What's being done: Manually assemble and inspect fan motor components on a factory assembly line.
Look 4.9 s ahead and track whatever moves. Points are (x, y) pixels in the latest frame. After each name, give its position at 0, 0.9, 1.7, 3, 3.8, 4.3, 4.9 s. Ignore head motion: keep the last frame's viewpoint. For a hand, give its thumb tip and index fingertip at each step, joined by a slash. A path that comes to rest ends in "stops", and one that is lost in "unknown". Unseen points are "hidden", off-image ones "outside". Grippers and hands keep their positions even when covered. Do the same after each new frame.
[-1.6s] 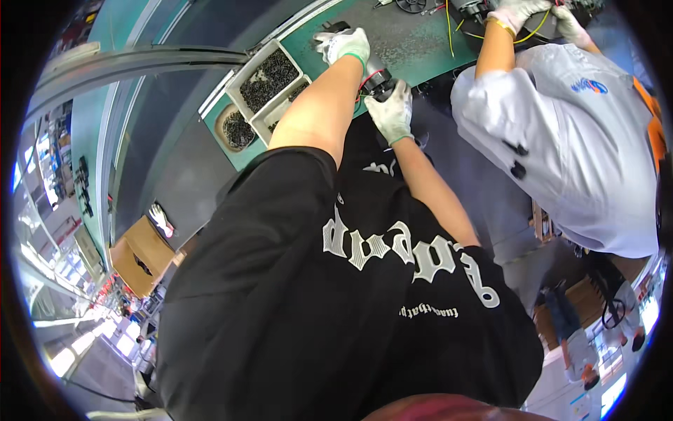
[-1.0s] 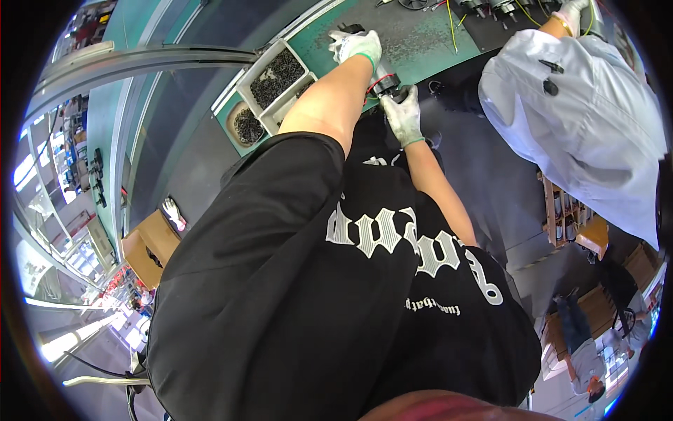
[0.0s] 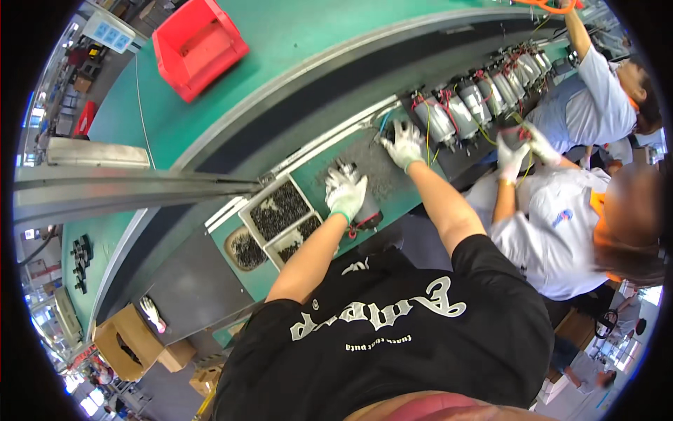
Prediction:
silver motor with wires (first): (361, 202) (363, 192) stops
left hand: (366, 178)/(327, 169) (368, 174)/(334, 162) (365, 206)/(342, 189) (363, 206)/(357, 188) (355, 207)/(372, 184) (344, 201)/(345, 183) (341, 216)/(345, 214)
right hand: (381, 144)/(396, 121) outside (419, 276)/(422, 275) (400, 221)/(399, 223) (409, 249)/(409, 249) (404, 238)/(407, 236) (355, 253)/(365, 257)

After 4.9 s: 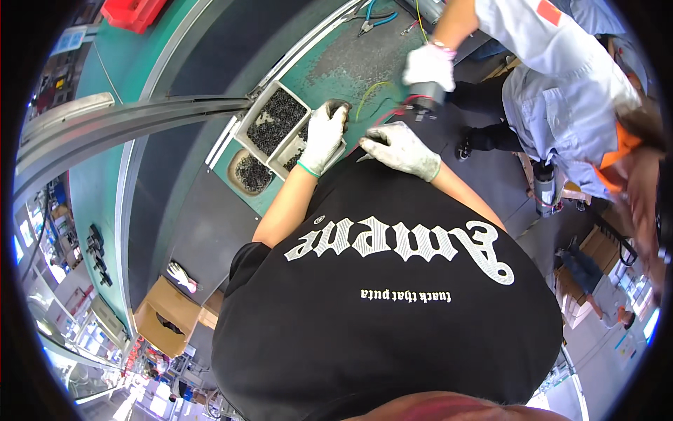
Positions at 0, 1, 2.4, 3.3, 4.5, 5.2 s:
black plastic fan (first): hidden hidden outside (388, 95) outside outside
blue-handled snap ring pliers: (374, 18) (374, 12) (387, 40) stops
left hand: (343, 110)/(348, 108) (369, 115)/(358, 112) (353, 102)/(342, 109) (381, 81)/(396, 76) outside outside
right hand: (363, 142)/(376, 147) (375, 38)/(364, 28) outside (375, 112)/(392, 63) (422, 139)/(420, 137) (443, 123)/(441, 117)

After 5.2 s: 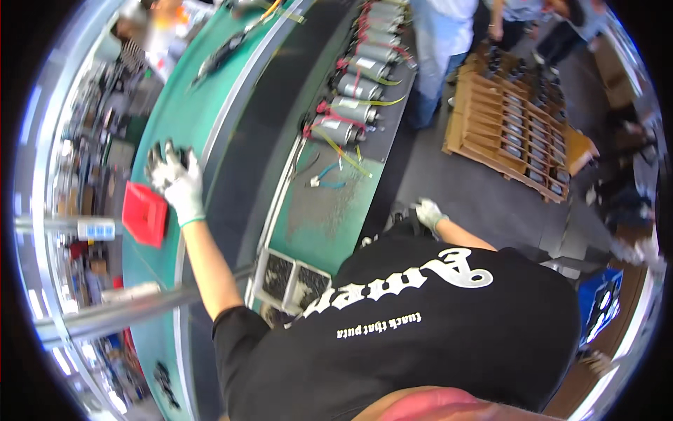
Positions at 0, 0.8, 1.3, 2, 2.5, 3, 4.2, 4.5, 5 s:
silver motor with wires (second): (334, 129) (334, 129) (332, 132) (326, 149) (321, 227) (315, 234) (306, 243) (314, 243) hidden
black plastic fan (third): hidden hidden hidden (302, 129) (316, 222) (312, 223) (305, 232) (313, 230) (314, 230)
blue-handled snap ring pliers: (325, 177) (325, 177) (325, 177) (325, 177) (325, 177) (325, 177) (326, 182) (341, 170) (315, 216)
left hand: (191, 147)/(172, 136) (384, 128)/(366, 118) (331, 217)/(330, 217) (304, 181)/(294, 178) (333, 218)/(299, 215) (332, 231)/(293, 218) (325, 237)/(285, 220) (331, 236)/(293, 219) (331, 235)/(296, 217)
right hand: (412, 211)/(410, 206) (338, 155)/(342, 144) (329, 137)/(333, 120) (331, 158)/(324, 142) (336, 228)/(314, 206) (343, 197)/(323, 180) (333, 186)/(339, 186) (350, 171)/(340, 159) (333, 204)/(307, 202)

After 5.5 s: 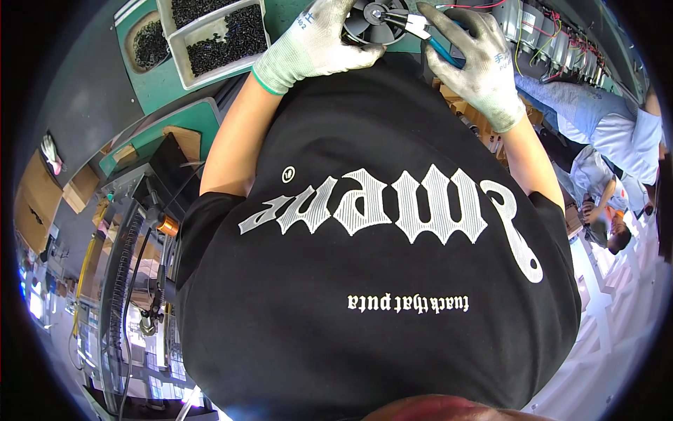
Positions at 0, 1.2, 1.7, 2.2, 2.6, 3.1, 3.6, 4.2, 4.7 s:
black plastic fan (third): (375, 17) (375, 20) (381, 25) (383, 22) (382, 20) (385, 25) (387, 39) (389, 34) (388, 32)
blue-handled snap ring pliers: (426, 32) (424, 33) (430, 38) (430, 38) (429, 40) (429, 39) (428, 47) stops
left hand: (378, 46)/outside (375, 47)/outside (385, 53)/outside (382, 50)/outside (380, 50)/outside (385, 35)/outside (371, 34)/(386, 19) (379, 36)/(408, 14) (378, 28)/(403, 8)
right hand: (428, 47)/(430, 7) (437, 56)/(428, 15) (434, 51)/(423, 15) (434, 49)/(425, 12) (435, 51)/(425, 14) (436, 51)/(423, 13) (432, 59)/(419, 18) (433, 66)/(430, 24) (428, 61)/(438, 23)

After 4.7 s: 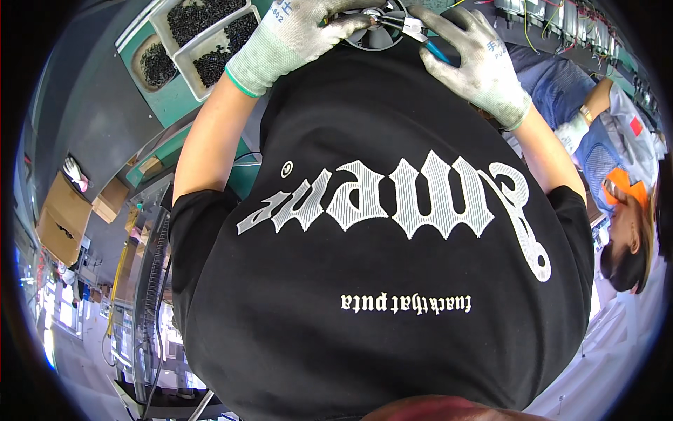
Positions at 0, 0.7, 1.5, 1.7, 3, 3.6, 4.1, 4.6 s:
silver motor with wires (second): hidden hidden hidden hidden hidden (370, 14) outside (381, 18)
black plastic fan (third): (375, 25) (375, 26) (374, 29) (375, 28) hidden (395, 11) outside (410, 20)
blue-handled snap ring pliers: (422, 35) (421, 36) (421, 37) (421, 36) outside outside outside outside
left hand: (365, 22)/outside (369, 20)/outside (369, 22)/(389, 0) (367, 19)/outside (364, 34)/(355, 13) (162, 59)/(157, 65) (367, 27)/outside (383, 44)/outside
right hand: (421, 49)/(422, 7) (425, 50)/(422, 9) (433, 59)/(434, 19) (427, 54)/(418, 16) outside outside outside outside

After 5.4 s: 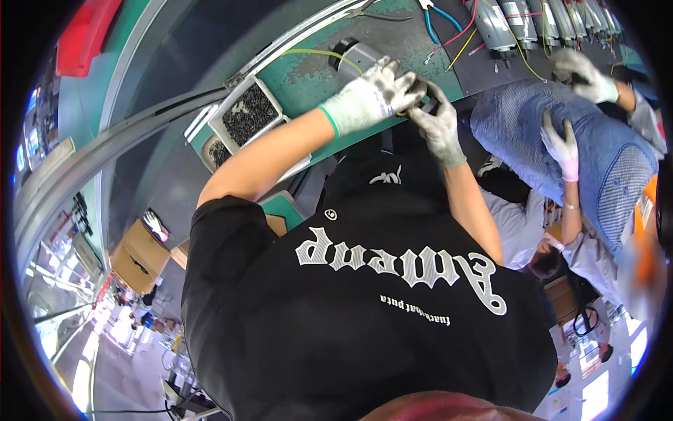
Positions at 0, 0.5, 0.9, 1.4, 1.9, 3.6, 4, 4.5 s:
silver motor with wires (second): (361, 63) (393, 66) (413, 87) (442, 100) (408, 85) hidden (542, 254) hidden
black plastic fan (third): (423, 97) (421, 106) (409, 100) (434, 120) (468, 116) hidden hidden hidden
left hand: (396, 101)/(422, 90) (379, 42)/(340, 26) (391, 25)/(347, 20) (392, 24)/(352, 21) (392, 29)/(345, 24) (345, 71)/(343, 72) (357, 95)/(351, 116) (351, 89)/(342, 112)
right hand: (409, 111)/(417, 86) (404, 111)/(428, 94) (397, 108)/(427, 93) (412, 119)/(434, 110) (444, 127)/(469, 90) unknown

